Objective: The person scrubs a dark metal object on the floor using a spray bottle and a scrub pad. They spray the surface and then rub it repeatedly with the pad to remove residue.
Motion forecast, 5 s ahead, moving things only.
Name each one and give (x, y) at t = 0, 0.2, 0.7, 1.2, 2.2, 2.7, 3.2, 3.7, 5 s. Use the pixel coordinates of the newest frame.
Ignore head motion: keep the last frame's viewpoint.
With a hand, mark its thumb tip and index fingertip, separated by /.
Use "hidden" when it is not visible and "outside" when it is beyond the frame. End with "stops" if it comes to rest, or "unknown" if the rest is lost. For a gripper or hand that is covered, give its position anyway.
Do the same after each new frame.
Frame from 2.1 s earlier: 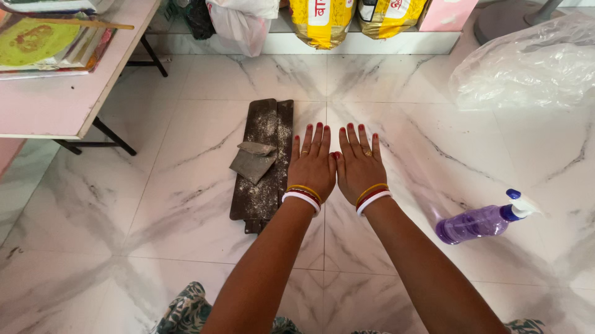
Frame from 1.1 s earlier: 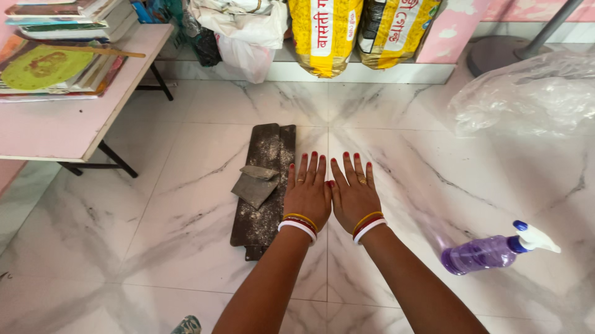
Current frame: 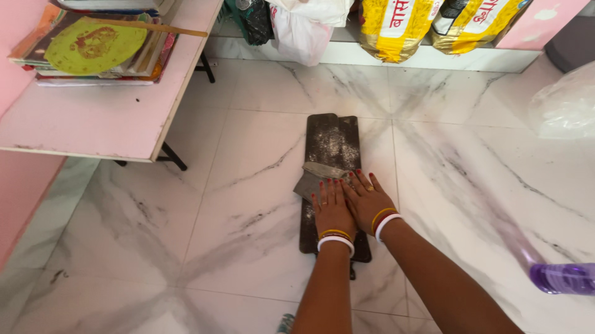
left hand: (347, 200)/(337, 178) (346, 198)/(336, 178) (341, 197)/(327, 176) (352, 199)/(341, 186) (366, 195)/(350, 177) (387, 194)/(385, 169) (453, 200)/(462, 176) (566, 224)/(583, 200) (459, 134)/(448, 105)
right hand: (348, 201)/(344, 179) (346, 202)/(343, 180) (342, 199)/(335, 178) (349, 188)/(336, 170) (361, 184)/(347, 168) (391, 188)/(383, 165) (459, 196)/(459, 170) (569, 225)/(580, 193) (443, 121)/(438, 110)

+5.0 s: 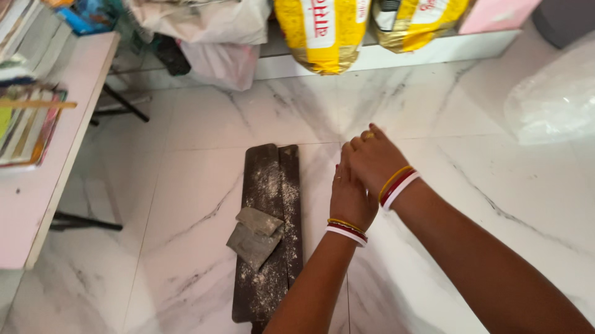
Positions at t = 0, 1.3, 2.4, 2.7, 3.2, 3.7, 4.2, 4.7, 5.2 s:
dark brown metal fan blade: (261, 230) (261, 230) (261, 230) (261, 230) (261, 230) (261, 230) (261, 230) (251, 218) (255, 208)
grey scrub pad: (255, 237) (255, 237) (255, 237) (255, 237) (255, 237) (255, 237) (245, 228) (239, 210) (271, 218)
left hand: (377, 178)/(360, 147) (254, 256)/(236, 235) (271, 245)/(247, 236) (268, 254)/(245, 243) (268, 274)/(255, 250) (264, 275)/(252, 263) (258, 281)/(231, 273) (254, 293)/(217, 300) (243, 291)/(235, 288)
right hand: (359, 164)/(353, 150) (259, 259)/(241, 236) (272, 241)/(245, 226) (272, 243)/(248, 238) (280, 265)/(259, 256) (279, 246)/(252, 234) (272, 230)/(259, 230) (269, 213)/(269, 207) (279, 215)/(288, 189)

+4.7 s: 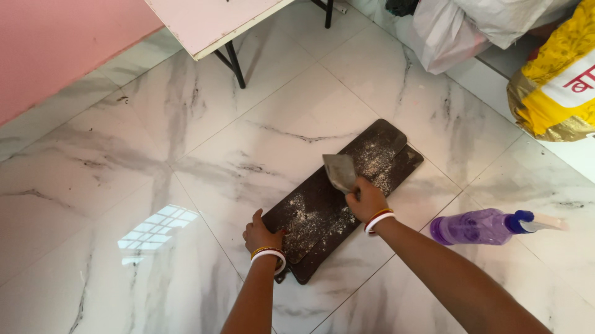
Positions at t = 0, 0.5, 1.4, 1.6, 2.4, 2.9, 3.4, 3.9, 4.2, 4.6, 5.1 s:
dark brown metal fan blade: (335, 184) (352, 181) (324, 189) (347, 196) (342, 194) (352, 199) stops
grey scrub pad: (340, 173) (360, 202) (359, 231) (374, 250) stops
purple spray bottle: (481, 228) (481, 228) (481, 228) (481, 228) (481, 228) (481, 228) (481, 228) (480, 221) (464, 217) (406, 228) (408, 237)
left hand: (285, 233)/(260, 211) (287, 226)/(285, 219) (268, 221)/(266, 219) (277, 225)/(276, 221) (284, 248)/(277, 220) (297, 249)/(294, 239) (299, 250)/(293, 239) (300, 249)/(294, 239) (297, 246)/(290, 237) stops
right hand: (350, 195)/(354, 190) (355, 203)/(379, 192) (351, 233)/(352, 199) (339, 226)/(354, 198) (347, 230)/(358, 201) (369, 232)/(369, 215) (404, 236)/(402, 237) (458, 238)/(477, 224) (442, 233)/(463, 213) (400, 249)/(415, 220) (412, 260)/(426, 239)

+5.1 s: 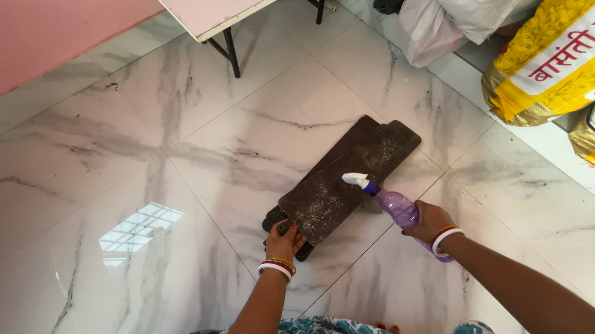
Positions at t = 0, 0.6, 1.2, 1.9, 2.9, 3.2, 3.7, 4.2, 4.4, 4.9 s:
dark brown metal fan blade: (349, 182) (350, 181) (367, 172) (362, 172) (349, 178) (348, 181) (342, 182) (341, 174) (339, 178) (344, 183)
grey scrub pad: (371, 205) (371, 205) (371, 205) (371, 205) (371, 205) (371, 205) (371, 205) (391, 181) (418, 176) (404, 139)
purple spray bottle: (401, 210) (397, 212) (385, 214) (419, 188) (458, 188) stops
left hand: (294, 224)/(292, 221) (295, 225)/(292, 220) (298, 220)/(297, 214) (290, 220)/(289, 216) (283, 224)/(281, 220) stops
right hand: (403, 232)/(415, 214) (397, 235)/(408, 214) (387, 236)/(395, 216) (411, 208)/(430, 196) (440, 215)/(445, 214) (399, 218)/(399, 214) (373, 223)/(365, 191) (388, 194)/(376, 189) (405, 185)/(390, 180) (393, 166)/(387, 147)

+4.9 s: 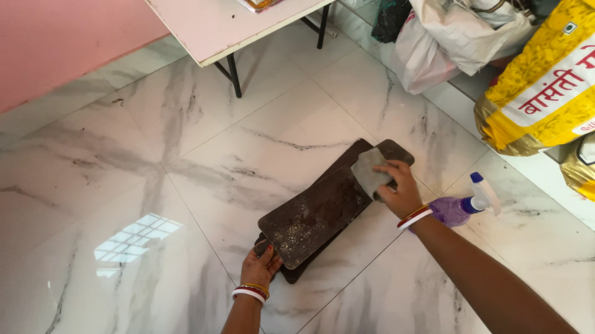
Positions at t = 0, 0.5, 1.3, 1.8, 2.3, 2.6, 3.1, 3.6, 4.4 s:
dark brown metal fan blade: (336, 203) (335, 207) (340, 207) (340, 207) (334, 205) (334, 206) (332, 205) (323, 208) (321, 214)
grey scrub pad: (372, 173) (326, 210) (308, 206) (317, 198) (295, 226) (328, 207) (311, 215) (309, 215) (287, 205)
left hand: (271, 247)/(270, 243) (265, 241)/(267, 238) (276, 243)/(275, 231) (277, 242)/(275, 230) (268, 238)/(270, 232) (267, 239)/(269, 231) (264, 238)/(266, 234) (266, 232)/(271, 230) (263, 240)/(267, 237)
right hand: (382, 189)/(376, 170) (329, 225)/(328, 198) (295, 221)/(300, 196) (313, 209)/(309, 188) (303, 254)/(286, 233) (328, 228)/(324, 207) (314, 232)/(309, 216) (303, 233)/(300, 212) (283, 229)/(274, 207)

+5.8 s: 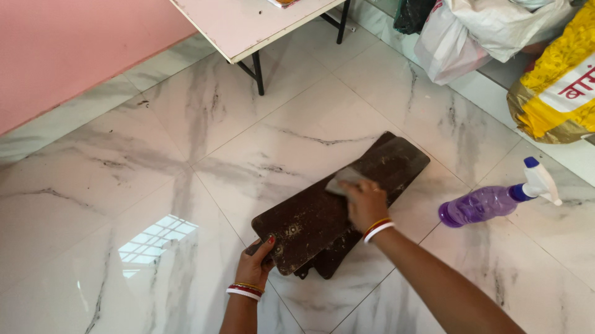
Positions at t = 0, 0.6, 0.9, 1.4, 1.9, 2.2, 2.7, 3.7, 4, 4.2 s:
dark brown metal fan blade: (340, 205) (331, 210) (327, 216) (321, 217) (311, 214) (314, 214) (292, 209) (311, 209) (306, 209) (315, 210)
grey scrub pad: (347, 183) (359, 191) (347, 198) (353, 188) (315, 201) (370, 176) (343, 189) (315, 206) (363, 187) (380, 193)
left hand: (271, 239)/(277, 236) (235, 233)/(260, 223) (293, 237)/(282, 227) (282, 238)/(283, 233) (278, 237)/(278, 230) (272, 237)/(273, 229) (249, 233)/(249, 227) (272, 232)/(269, 224) (275, 229)/(273, 224) (281, 231)/(277, 225)
right hand: (354, 199)/(340, 183) (355, 205)/(356, 187) (342, 214)/(339, 195) (355, 207)/(344, 188) (313, 223)/(305, 203) (371, 191)/(365, 172) (344, 208)/(338, 188) (316, 227)/(309, 206) (365, 201)/(361, 185) (377, 208)/(378, 192)

